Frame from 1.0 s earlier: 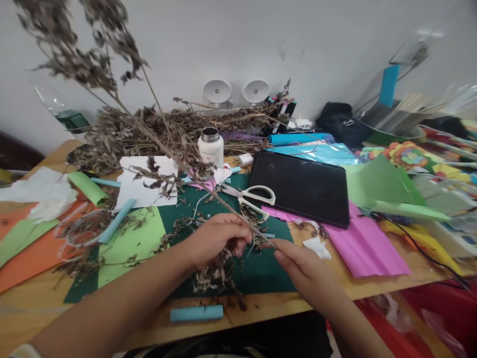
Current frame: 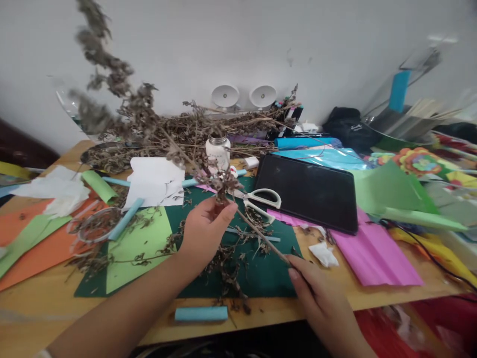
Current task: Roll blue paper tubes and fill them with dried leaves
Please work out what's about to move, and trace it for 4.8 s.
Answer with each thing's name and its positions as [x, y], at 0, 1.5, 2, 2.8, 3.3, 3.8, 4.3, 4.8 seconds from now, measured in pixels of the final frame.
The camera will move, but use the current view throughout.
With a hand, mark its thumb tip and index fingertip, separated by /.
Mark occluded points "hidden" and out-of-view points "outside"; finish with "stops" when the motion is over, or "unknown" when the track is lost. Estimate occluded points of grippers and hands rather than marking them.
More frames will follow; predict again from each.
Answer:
dried leafy branch: [173, 151] [201, 152] [205, 161] [198, 167] [191, 166] [221, 147] [223, 147] [222, 155]
left hand: [235, 204]/[232, 207] [233, 209]/[245, 215] [222, 206]/[228, 208] [224, 207]/[221, 207] [188, 188]/[186, 197] [163, 186]/[165, 196] [196, 225]/[210, 210] [199, 224]/[211, 229]
right hand: [292, 272]/[281, 259] [277, 301]/[259, 296] [272, 299]/[254, 299] [273, 292]/[255, 293] [277, 288]/[262, 293] [286, 291]/[268, 292] [305, 304]/[281, 300] [299, 302]/[277, 299]

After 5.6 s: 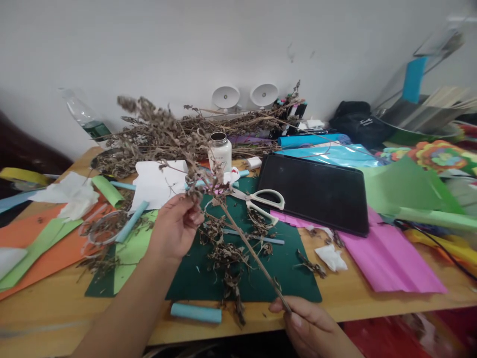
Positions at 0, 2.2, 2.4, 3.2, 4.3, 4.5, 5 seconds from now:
dried leafy branch: [198, 167] [191, 170] [193, 160] [191, 167] [211, 164] [192, 172] [201, 171]
left hand: [194, 198]/[187, 202] [216, 207]/[214, 208] [218, 203]/[217, 208] [236, 235]/[237, 251] [239, 234]/[238, 249] [229, 226]/[229, 243] [236, 236]/[235, 258]

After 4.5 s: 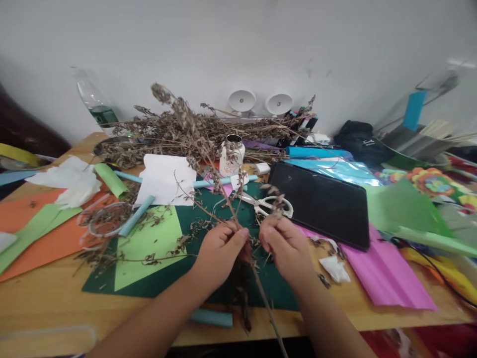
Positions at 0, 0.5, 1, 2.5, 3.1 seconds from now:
dried leafy branch: [212, 171] [222, 171] [225, 171] [204, 163] [169, 172]
left hand: [246, 230]/[245, 246] [255, 240]/[251, 262] [250, 240]/[249, 258] [237, 227]/[235, 243] [238, 225]/[241, 240]
right hand: [264, 227]/[267, 241] [254, 223]/[249, 226] [250, 191]/[256, 199] [310, 81]/[309, 94] [265, 247]/[252, 248]

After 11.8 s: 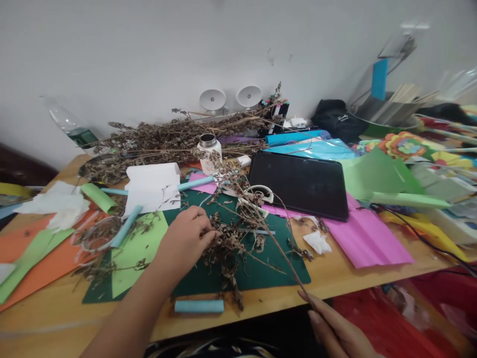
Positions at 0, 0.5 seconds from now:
left hand: [213, 229]/[209, 235] [198, 225]/[216, 224]

